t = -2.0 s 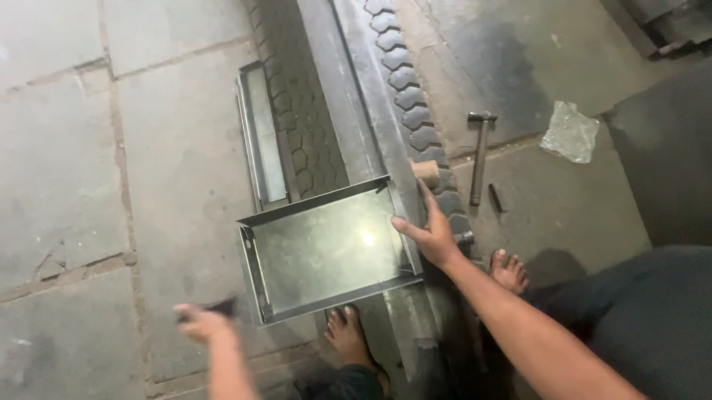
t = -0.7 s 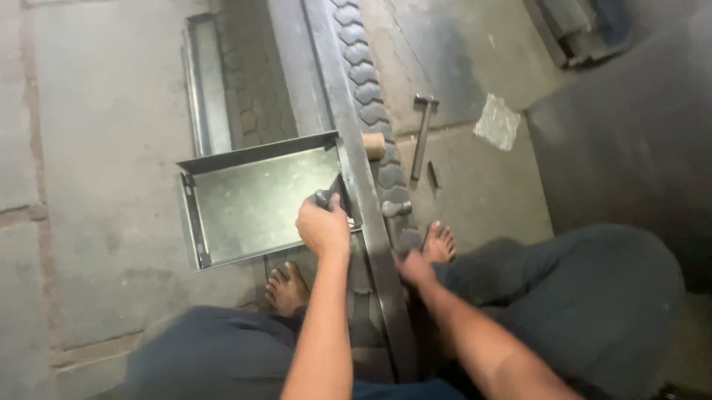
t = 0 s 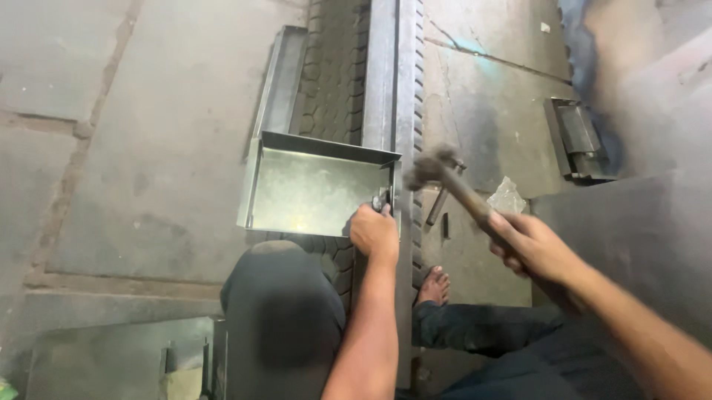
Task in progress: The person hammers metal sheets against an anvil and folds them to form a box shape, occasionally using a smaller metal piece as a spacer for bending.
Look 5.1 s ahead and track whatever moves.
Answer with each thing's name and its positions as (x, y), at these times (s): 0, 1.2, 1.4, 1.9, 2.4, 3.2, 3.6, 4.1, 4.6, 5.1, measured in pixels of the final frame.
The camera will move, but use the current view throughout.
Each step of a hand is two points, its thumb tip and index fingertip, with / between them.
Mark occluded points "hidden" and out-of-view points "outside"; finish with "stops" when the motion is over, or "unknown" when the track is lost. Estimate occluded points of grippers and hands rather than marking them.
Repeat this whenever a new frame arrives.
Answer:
folded sheet metal tray: (319, 191) (319, 191) (319, 191) (319, 191) (331, 201) (317, 203) (317, 200) (316, 205) (323, 199) (316, 194)
large ball-peen hammer: (478, 211) (442, 202) (431, 147) (510, 187) (443, 170) (432, 177) (430, 173) (425, 175) (423, 178) (416, 179)
wide flat chisel: (382, 202) (384, 210) (382, 214) (373, 208) (365, 215) (360, 200) (362, 208) (358, 186) (362, 190) (373, 186)
left hand: (388, 206)/(376, 215) (392, 218)/(380, 226) (390, 220)/(377, 226) (381, 215)/(368, 221) (376, 215)/(355, 218) (379, 202)/(364, 200) (374, 238)/(359, 216) (383, 209)/(356, 193) (365, 191)/(354, 190) (376, 185)/(366, 188)
right hand: (490, 220)/(478, 225) (431, 203)/(431, 182) (452, 172)/(434, 141) (522, 198)/(513, 187) (395, 203)/(416, 189) (390, 209)/(406, 202) (392, 208)/(404, 203) (390, 209)/(404, 203) (391, 206)/(403, 203) (393, 203)/(401, 199)

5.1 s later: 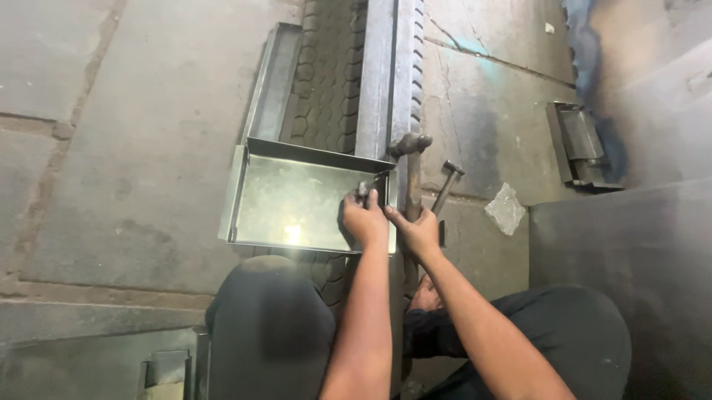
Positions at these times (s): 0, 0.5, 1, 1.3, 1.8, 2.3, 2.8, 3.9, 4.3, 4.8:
folded sheet metal tray: (309, 200) (314, 201) (314, 201) (314, 201) (314, 201) (314, 201) (333, 202) (345, 201) (352, 201) (353, 207)
large ball-peen hammer: (413, 189) (421, 179) (379, 178) (361, 174) (346, 112) (427, 241) (460, 336) stops
wide flat chisel: (368, 192) (376, 190) (384, 190) (377, 190) (369, 198) (354, 195) (380, 203) hidden hidden (402, 209)
small metal spacer strip: hidden hidden hidden hidden hidden hidden hidden (383, 236) (384, 236) (370, 200)
left hand: (371, 191)/(360, 193) (385, 189)/(379, 191) (394, 189)/(387, 193) (389, 190)/(381, 194) (376, 198)/(369, 206) (354, 191)/(343, 195) (365, 198)/(356, 197) (385, 232)/(386, 196) (386, 240)/(387, 223) (374, 222)/(361, 214)
right hand: (388, 211)/(395, 206) (431, 190)/(433, 200) (397, 170)/(427, 185) (396, 180)/(415, 177) (416, 153)/(415, 165) (411, 257)/(422, 261) (392, 205)/(393, 210) (396, 222)/(391, 224) (400, 221)/(394, 221) (394, 224)/(402, 218)

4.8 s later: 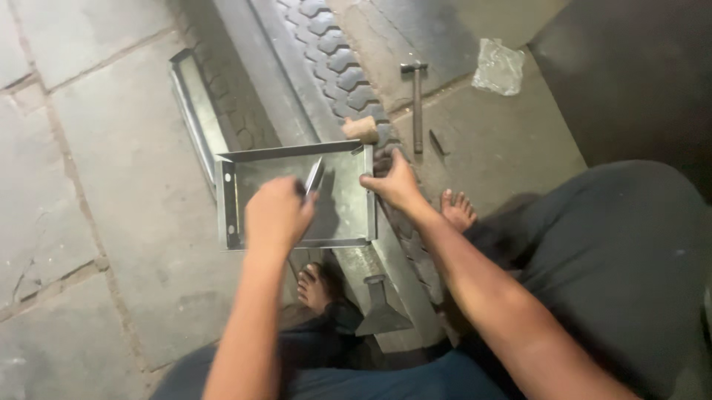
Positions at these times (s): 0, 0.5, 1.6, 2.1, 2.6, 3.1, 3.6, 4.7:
folded sheet metal tray: (298, 196) (306, 175) (287, 109) (299, 191) (274, 224) (282, 217) (304, 218) (289, 208)
large ball-peen hammer: (436, 300) hidden hidden hidden hidden hidden hidden (432, 216)
wide flat chisel: (303, 191) hidden hidden hidden hidden (430, 168) stops
left hand: (319, 200)/(304, 200) (429, 231)/(421, 229) (252, 260)/(252, 252) (210, 244)/(203, 230) (188, 250)/(178, 234) (206, 240)/(198, 227) (277, 239)/(257, 167) (261, 237)/(242, 181)
right hand: (361, 176)/(371, 162) (367, 141)/(369, 133) (479, 266)/(406, 203) (386, 226)/(366, 224) (412, 182)/(391, 186) (364, 198)/(373, 156) (372, 187)/(370, 140) (433, 215)/(427, 214)

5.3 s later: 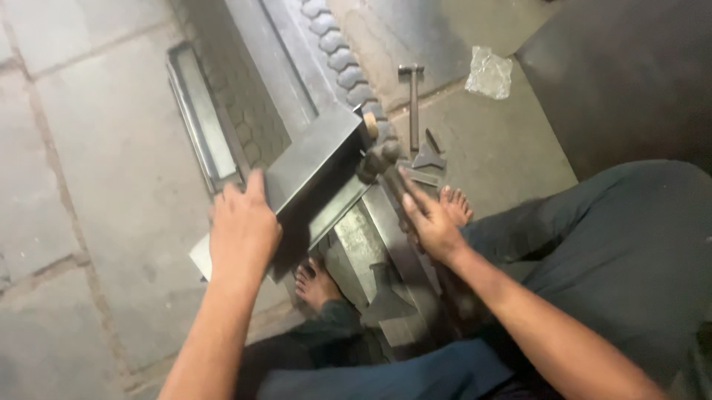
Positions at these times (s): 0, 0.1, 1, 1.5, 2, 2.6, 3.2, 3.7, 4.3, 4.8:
folded sheet metal tray: (298, 191) (298, 190) (310, 198) (342, 221) (351, 205) (346, 226) (352, 251) (360, 246) (357, 246) (352, 240)
large ball-peen hammer: (403, 202) (413, 193) (408, 191) (395, 189) (398, 189) (390, 192) (377, 201) (386, 195) (383, 192) (389, 182)
left hand: (263, 215)/(258, 173) (262, 211)/(260, 172) (282, 236)/(283, 161) (358, 247)/(315, 165) (341, 244)/(356, 154) (340, 252)/(341, 167) (347, 146)/(327, 141) (357, 137)/(338, 142) (358, 130)/(340, 135) (351, 125)/(333, 133)
right hand: (410, 196)/(414, 158) (413, 199)/(416, 166) (407, 197)/(407, 167) (399, 193)/(396, 171) (398, 197)/(399, 169) (391, 201)/(391, 172) (383, 209)/(380, 185) (391, 204)/(388, 178) (386, 200)/(389, 169) (392, 197)/(394, 167)

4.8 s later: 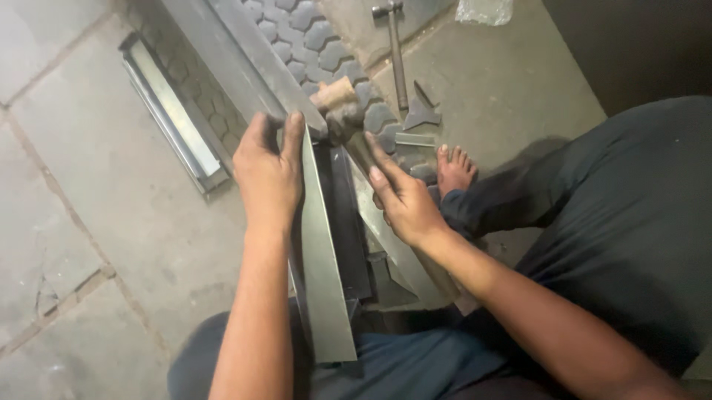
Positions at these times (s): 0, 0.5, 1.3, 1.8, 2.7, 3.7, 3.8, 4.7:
large ball-peen hammer: (367, 161) (354, 179) (364, 171) (345, 197) (352, 173) (341, 192) (339, 194) (344, 177)
left hand: (297, 115)/(285, 125) (296, 116)/(284, 127) (287, 120)/(277, 135) (281, 122)/(271, 139) (277, 115)/(266, 132) (275, 117)/(266, 138) (270, 117)/(265, 137) (276, 114)/(264, 134)
right hand: (372, 179)/(371, 142) (357, 192)/(348, 155) (366, 182)/(367, 148) (344, 201)/(337, 165) (355, 182)/(352, 146) (341, 197)/(327, 164) (342, 201)/(326, 165) (336, 180)/(318, 151)

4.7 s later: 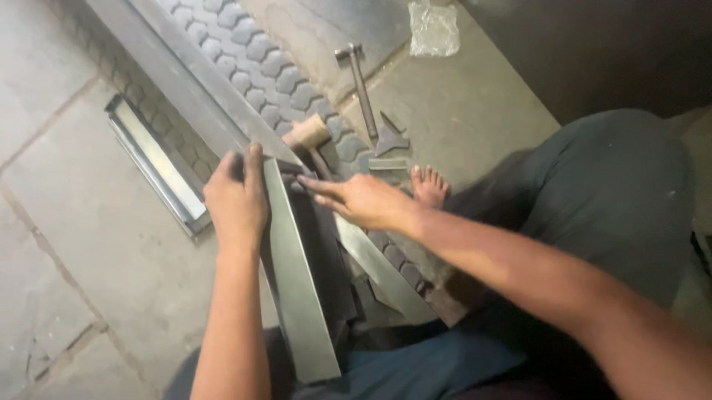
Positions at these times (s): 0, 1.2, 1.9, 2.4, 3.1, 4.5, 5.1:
folded sheet metal tray: (303, 267) (300, 268) (302, 259) (245, 244) (222, 166) (308, 127) (196, 132)
large ball-peen hammer: (325, 198) (321, 200) (393, 191) (386, 205) (416, 207) (360, 202) (403, 168)
left hand: (254, 144)/(245, 163) (245, 141)/(236, 155) (254, 153)/(213, 147) (192, 265)/(163, 232) (205, 142)/(142, 116) (293, 71)/(224, 43) (147, 151)/(94, 126)
right hand: (317, 201)/(297, 176) (315, 203)/(298, 178) (385, 197)/(390, 173) (386, 220)/(390, 192) (398, 204)/(419, 181) (369, 213)/(354, 192) (405, 185)/(403, 157)

